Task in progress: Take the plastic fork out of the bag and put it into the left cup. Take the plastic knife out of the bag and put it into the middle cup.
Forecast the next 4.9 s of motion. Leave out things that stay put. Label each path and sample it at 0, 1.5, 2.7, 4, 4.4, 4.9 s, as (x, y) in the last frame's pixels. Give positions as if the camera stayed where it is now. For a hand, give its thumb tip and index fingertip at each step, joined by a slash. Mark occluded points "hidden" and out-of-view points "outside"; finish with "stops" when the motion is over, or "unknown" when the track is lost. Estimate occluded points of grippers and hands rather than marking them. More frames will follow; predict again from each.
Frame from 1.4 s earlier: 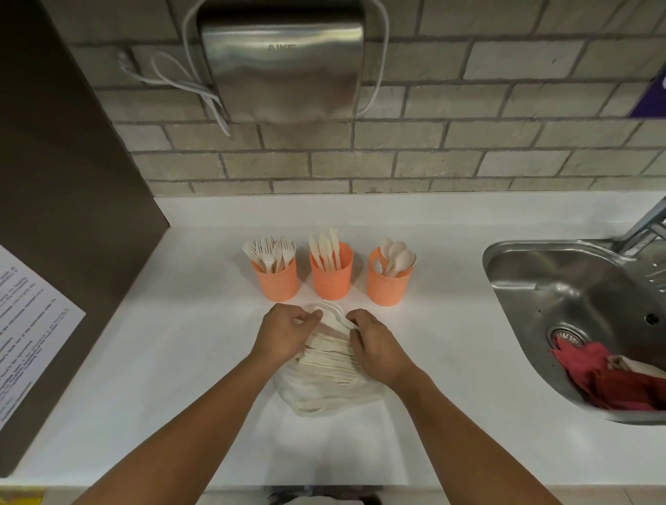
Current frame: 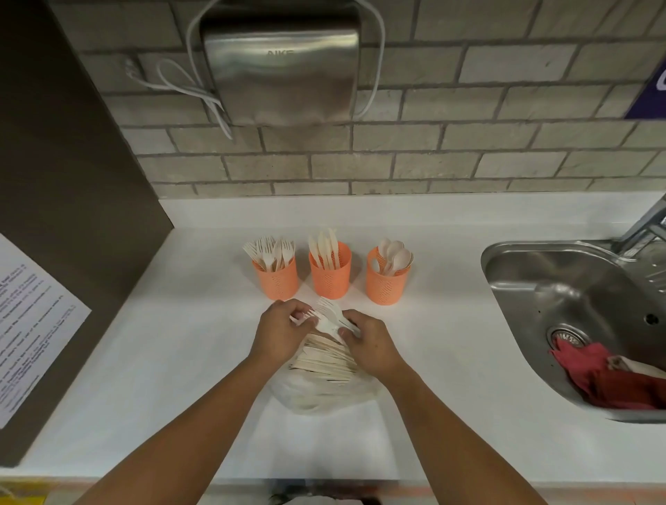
bunch of white plastic forks: (326, 321) (287, 290) (260, 229) (279, 251) (272, 254) (272, 254)
left hand: (316, 318)/(311, 311) (283, 282)/(288, 271) (246, 214)/(246, 208) (264, 253)/(270, 244) (284, 271)/(289, 263) (303, 364)/(296, 327)
right hand: (341, 328)/(335, 319) (293, 289)/(291, 277) (286, 214)/(281, 208) (289, 250)/(282, 241) (308, 272)/(304, 278) (339, 371)/(335, 353)

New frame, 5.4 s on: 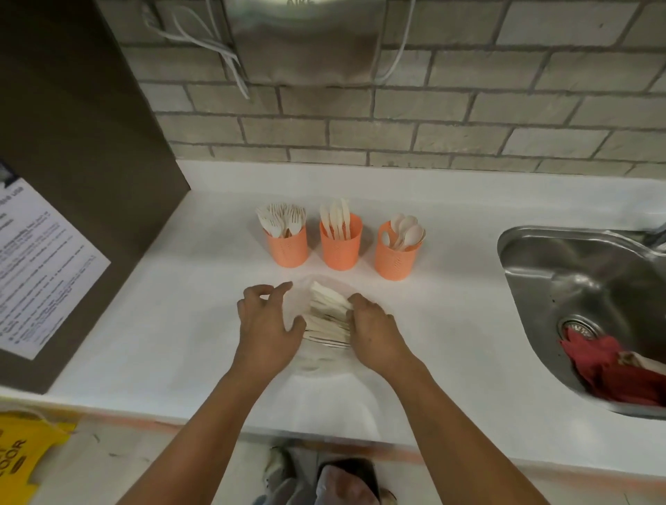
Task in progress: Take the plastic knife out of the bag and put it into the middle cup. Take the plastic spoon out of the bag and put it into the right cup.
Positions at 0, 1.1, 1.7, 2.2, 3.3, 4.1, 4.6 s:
bunch of cream plastic knives: (331, 299) (352, 277) (341, 273) (335, 216) (342, 216) (337, 222) (337, 222)
left hand: (298, 317)/(287, 282) (353, 282)/(354, 266) (343, 267)/(344, 258) (336, 206)/(336, 197) (337, 198)/(337, 191) (328, 265)/(332, 252) (316, 339)/(315, 309)
right hand: (357, 316)/(348, 308) (366, 285)/(353, 268) (352, 278)/(340, 263) (339, 213)/(334, 205) (358, 197)/(350, 196) (347, 261)/(336, 261) (336, 330)/(332, 319)

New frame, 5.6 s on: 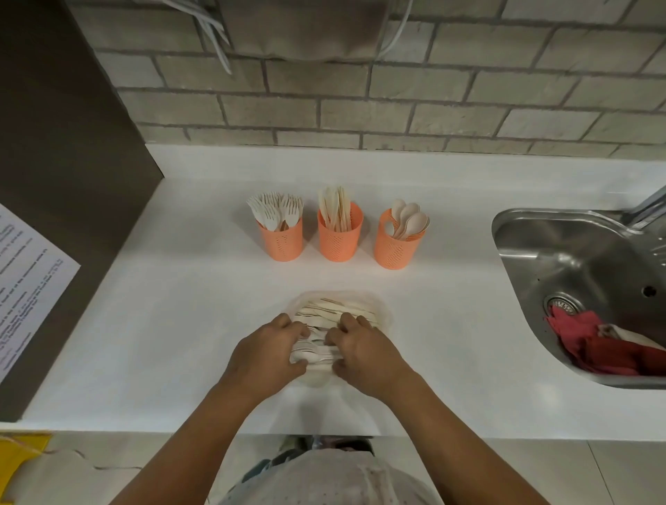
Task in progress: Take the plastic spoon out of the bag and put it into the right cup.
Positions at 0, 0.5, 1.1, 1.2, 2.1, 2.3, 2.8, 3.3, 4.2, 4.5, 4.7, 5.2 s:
bunch of white plastic spoons: (315, 353) (316, 347) (329, 286) (331, 276) (360, 242) (366, 237) (364, 240) (364, 236) (386, 218) (391, 212) (370, 211) (366, 215)
left hand: (309, 355)/(309, 330) (303, 347)/(308, 327) (322, 288)/(319, 269) (332, 282)/(339, 279) (363, 244)/(367, 241) (370, 240)/(376, 236) (371, 238)/(378, 237) (375, 235)/(381, 236) (384, 221)/(389, 220) (388, 215)/(386, 216) (381, 211)/(384, 213) (375, 212)/(379, 210)
right hand: (337, 360)/(330, 338) (342, 354)/(335, 340) (342, 297)/(338, 293) (339, 289)/(337, 288) (374, 251)/(365, 246) (379, 245)/(372, 233) (384, 244)/(373, 225) (384, 237)/(380, 214) (391, 224)/(397, 214) (398, 216)/(394, 206) (425, 189)/(436, 190) (428, 209)/(418, 194)

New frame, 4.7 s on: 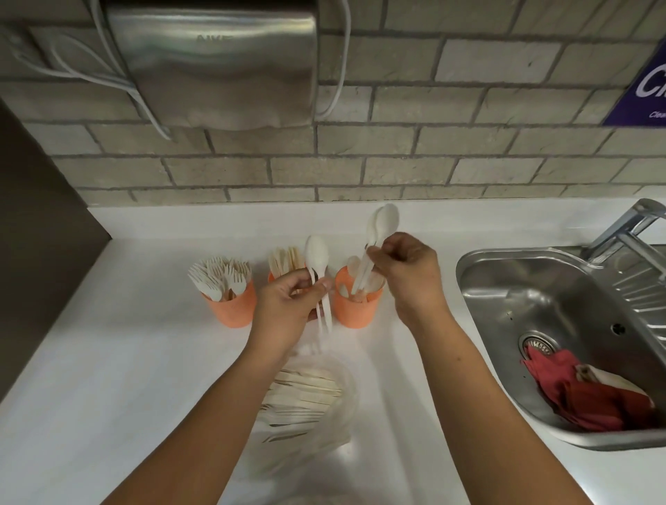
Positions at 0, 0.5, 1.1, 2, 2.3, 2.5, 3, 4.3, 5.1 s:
bunch of white plastic spoons: (319, 276) (317, 279) (339, 283) (326, 244) (344, 256) (359, 252) (368, 261) (364, 271) (364, 271)
left hand: (327, 281)/(329, 282) (322, 281)/(326, 277) (345, 282)/(353, 281) (335, 236)/(324, 202) (352, 256)/(337, 213) (353, 255)/(333, 219) (346, 303)/(326, 273) (291, 430)/(292, 405) (250, 413)/(253, 374)
right hand: (372, 254)/(381, 257) (380, 270)/(369, 254) (345, 254)/(339, 247) (372, 235)/(363, 215) (360, 224)/(351, 213) (378, 220)/(366, 209) (394, 233)/(383, 218) (325, 406)/(316, 391) (318, 399)/(301, 366)

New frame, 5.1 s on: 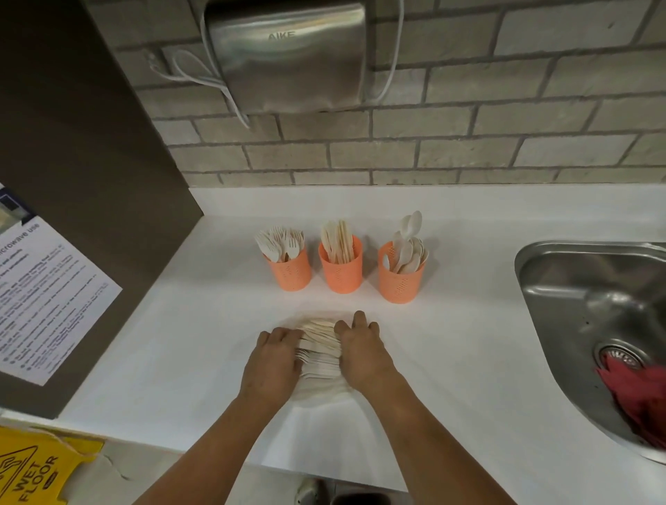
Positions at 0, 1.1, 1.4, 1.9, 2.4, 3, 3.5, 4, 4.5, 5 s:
bunch of white plastic spoons: hidden (304, 319) (305, 320) (309, 320) (302, 310) (318, 284) (331, 303) (328, 301) (344, 310) (343, 304)
few cream plastic knives: hidden (306, 316) (307, 314) (308, 310) (300, 297) (308, 287) (305, 305) (290, 297) (303, 264) (305, 272)
left hand: (294, 358)/(299, 327) (296, 320)/(296, 313) (294, 315)/(292, 309) (296, 314)/(294, 309) (295, 298)/(290, 290) (303, 289)/(309, 281) (288, 281)/(297, 287) (316, 266)/(320, 271) (288, 234)/(294, 245) (294, 245)/(302, 249)
right hand: (353, 357)/(341, 326) (329, 320)/(323, 319) (314, 324)/(316, 316) (306, 330)/(308, 305) (310, 321)/(305, 302) (314, 294)/(306, 280) (327, 301)/(317, 310) (306, 301)/(306, 298) (319, 312)/(324, 317) (320, 305)/(326, 311)

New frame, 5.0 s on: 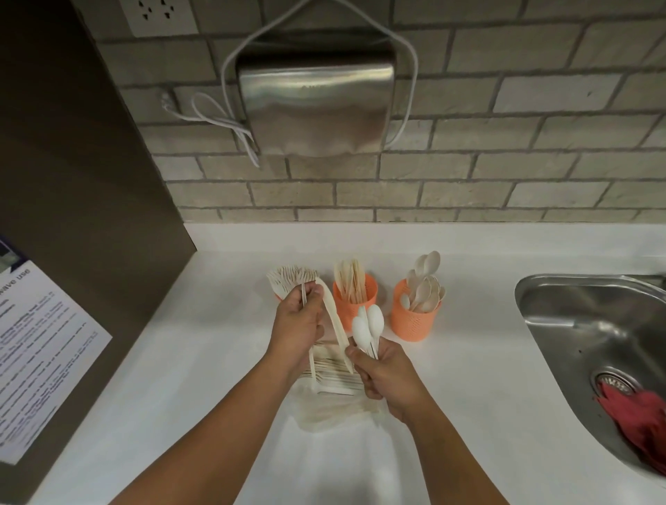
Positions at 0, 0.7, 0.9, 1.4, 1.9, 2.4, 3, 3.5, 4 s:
bunch of white plastic spoons: (369, 348) (358, 344) (361, 336) (389, 318) (410, 310) (401, 307) (397, 307) (390, 314) (367, 318)
few cream plastic knives: (328, 314) (336, 319) (342, 314) (351, 283) (349, 252) (353, 271) (352, 282) (349, 272) (349, 272)
left hand: (318, 288)/(324, 291) (337, 295)/(351, 296) (346, 284)/(358, 287) (356, 258)/(358, 267) (357, 225)/(349, 234) (372, 248)/(354, 253) (367, 278)/(358, 268) (376, 285)/(371, 287) (364, 310)/(367, 306)
right hand: (347, 350)/(350, 355) (337, 349)/(344, 363) (344, 339)/(350, 352) (368, 313)/(375, 326) (390, 305)/(394, 318) (382, 302)/(386, 314) (379, 303)/(384, 308) (395, 305)/(381, 321) (364, 317)/(360, 309)

